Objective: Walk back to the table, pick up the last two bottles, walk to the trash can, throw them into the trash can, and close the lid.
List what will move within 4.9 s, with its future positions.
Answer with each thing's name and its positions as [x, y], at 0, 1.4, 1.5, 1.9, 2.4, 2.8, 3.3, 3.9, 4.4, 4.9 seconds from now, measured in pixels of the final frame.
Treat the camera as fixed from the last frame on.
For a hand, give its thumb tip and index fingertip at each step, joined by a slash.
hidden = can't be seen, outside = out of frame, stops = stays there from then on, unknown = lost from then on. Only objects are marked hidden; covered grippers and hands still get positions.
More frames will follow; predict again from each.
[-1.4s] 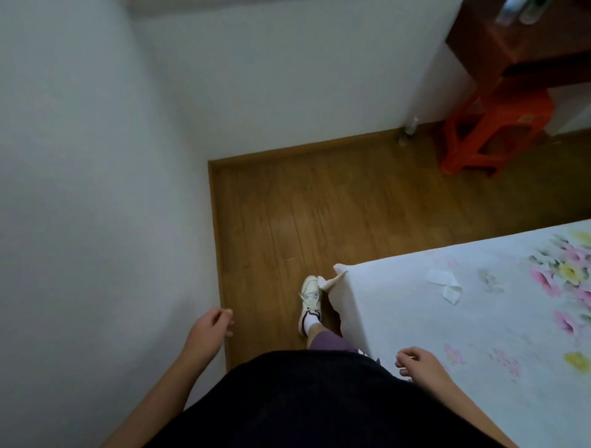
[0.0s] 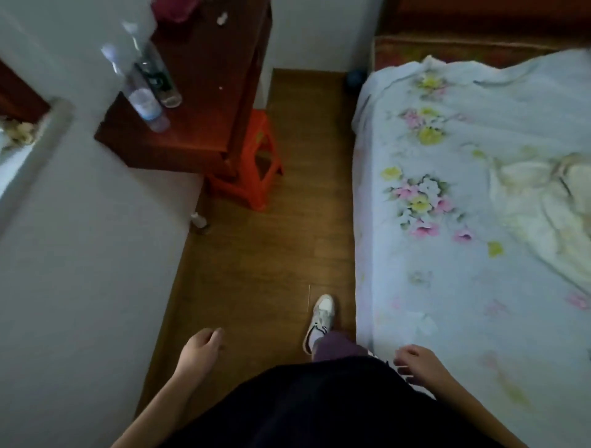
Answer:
clear plastic bottle with blue-white label: [139, 95] [139, 95] [139, 95] [139, 95] [139, 95] [139, 95] [138, 96] [177, 49] [288, 124] [387, 173]
clear plastic bottle with green label: [156, 71] [156, 71] [156, 71] [156, 71] [156, 71] [156, 71] [157, 69] [196, 7] [240, 70] [270, 133]
left hand: [221, 329]/[224, 340] [284, 87]/[287, 94] [280, 87]/[284, 93] [247, 80]/[253, 84] [190, 89]/[192, 100] [153, 74]/[121, 96] [147, 72]/[131, 81] [188, 23]/[173, 32] [283, 96]/[285, 115] [377, 157]/[390, 171]
right hand: [399, 359]/[398, 367] [382, 110]/[380, 116] [372, 90]/[371, 94] [295, 27]/[293, 33] [217, 12]/[211, 18] [166, 35]/[154, 35] [150, 47]/[138, 44] outside [247, 41]/[228, 50] [282, 118]/[268, 128]

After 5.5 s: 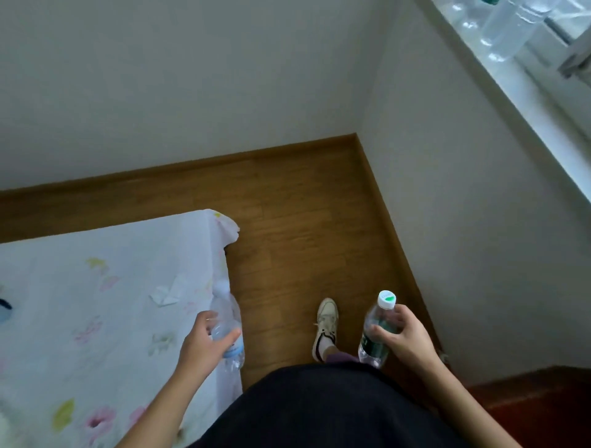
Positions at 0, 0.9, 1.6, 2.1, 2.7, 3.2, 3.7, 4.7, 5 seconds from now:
clear plastic bottle with blue-white label: [227, 328] [182, 191] [129, 134] [78, 168] outside outside outside outside outside
clear plastic bottle with green label: [378, 332] [309, 148] [219, 66] [97, 73] [8, 84] outside outside outside outside
left hand: [240, 330]/[219, 316] [193, 183]/[177, 186] [138, 118]/[128, 132] [64, 143]/[68, 175] outside outside outside outside outside
right hand: [369, 329]/[382, 310] [295, 137]/[305, 130] [205, 57]/[208, 53] [79, 66]/[77, 67] outside outside outside outside outside

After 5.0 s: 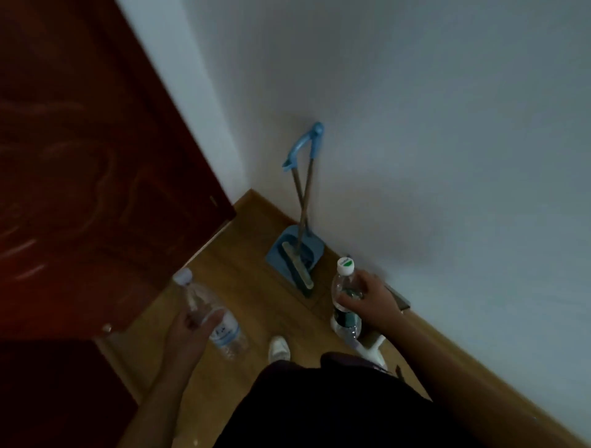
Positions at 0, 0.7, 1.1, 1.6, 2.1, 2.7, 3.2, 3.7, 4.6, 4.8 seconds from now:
clear plastic bottle with blue-white label: [212, 316] [325, 282] [347, 290] [338, 292] [339, 292] [350, 289] [377, 306] [377, 306] hidden hidden
clear plastic bottle with green label: [346, 301] [409, 365] [399, 348] [379, 314] [366, 315] [360, 320] [360, 320] [360, 320] hidden hidden
gray trash can lid: [395, 297] [395, 297] [395, 297] [395, 297] [395, 297] [395, 297] [395, 297] [395, 297] [369, 314] [367, 315]
left hand: [224, 313]/[214, 308] [333, 289]/[322, 257] [351, 301]/[348, 278] [340, 300]/[338, 285] [340, 301]/[341, 283] [349, 298]/[345, 280] [365, 317]/[364, 301] [341, 306]/[338, 308] [316, 309]/[315, 311] [315, 317]/[312, 321]
right hand: [337, 295]/[346, 282] [402, 357]/[420, 351] [394, 345]/[406, 345] [375, 313]/[389, 313] [361, 312]/[367, 314] [365, 339]/[369, 337] [368, 346]/[370, 345] [383, 324]/[385, 320] [355, 336]/[360, 324] [347, 340]/[355, 325]

